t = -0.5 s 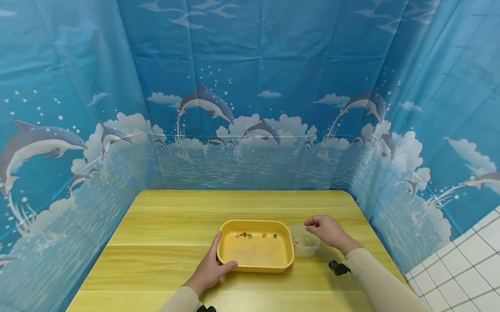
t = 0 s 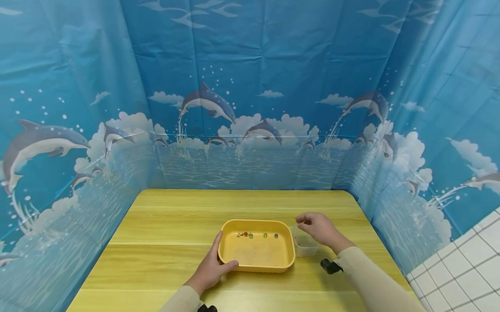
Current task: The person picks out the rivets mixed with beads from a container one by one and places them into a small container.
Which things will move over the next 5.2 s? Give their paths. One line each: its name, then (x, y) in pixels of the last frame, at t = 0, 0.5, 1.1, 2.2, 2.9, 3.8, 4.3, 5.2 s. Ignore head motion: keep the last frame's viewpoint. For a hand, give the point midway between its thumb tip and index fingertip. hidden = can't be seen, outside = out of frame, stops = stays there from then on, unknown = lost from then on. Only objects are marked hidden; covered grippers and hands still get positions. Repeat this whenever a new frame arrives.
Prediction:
right hand: (305, 224) (294, 221) (280, 221) (262, 226) (253, 227) (247, 230) (246, 233) (245, 238)

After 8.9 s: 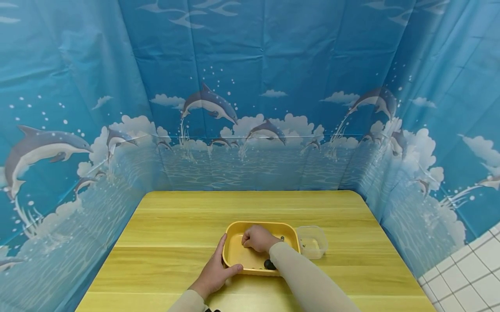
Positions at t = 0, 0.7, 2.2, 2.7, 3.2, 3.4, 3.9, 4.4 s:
small metal rivet: (243, 244) (243, 242) (248, 238) (249, 237) (250, 235) (251, 233) (253, 229) (257, 227)
right hand: (252, 246) (252, 243) (254, 239) (256, 237) (258, 234) (259, 232) (261, 229) (264, 226)

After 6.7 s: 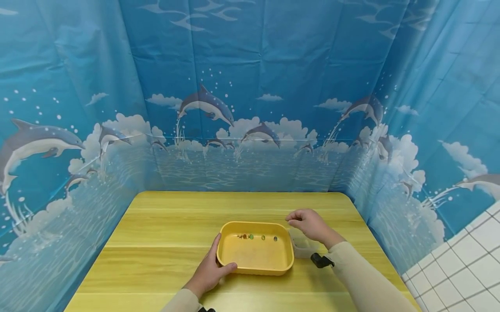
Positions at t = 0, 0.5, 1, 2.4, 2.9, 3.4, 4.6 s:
small metal rivet: (287, 222) (298, 222) (304, 224) (308, 228) (308, 227) (300, 247) hidden
right hand: (295, 221) (305, 222) (312, 223) (316, 227) (316, 227) (315, 226) (267, 225)

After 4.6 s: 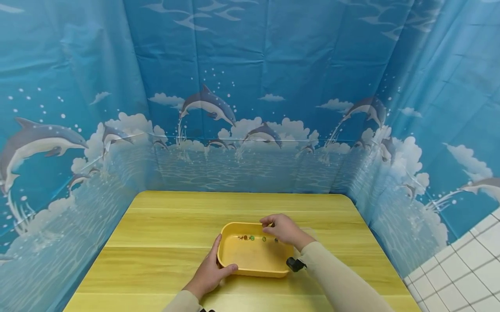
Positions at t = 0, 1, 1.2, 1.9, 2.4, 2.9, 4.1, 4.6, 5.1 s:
right hand: (269, 226) (254, 230) (253, 231) (249, 231) (248, 234) (248, 238) (247, 242) stops

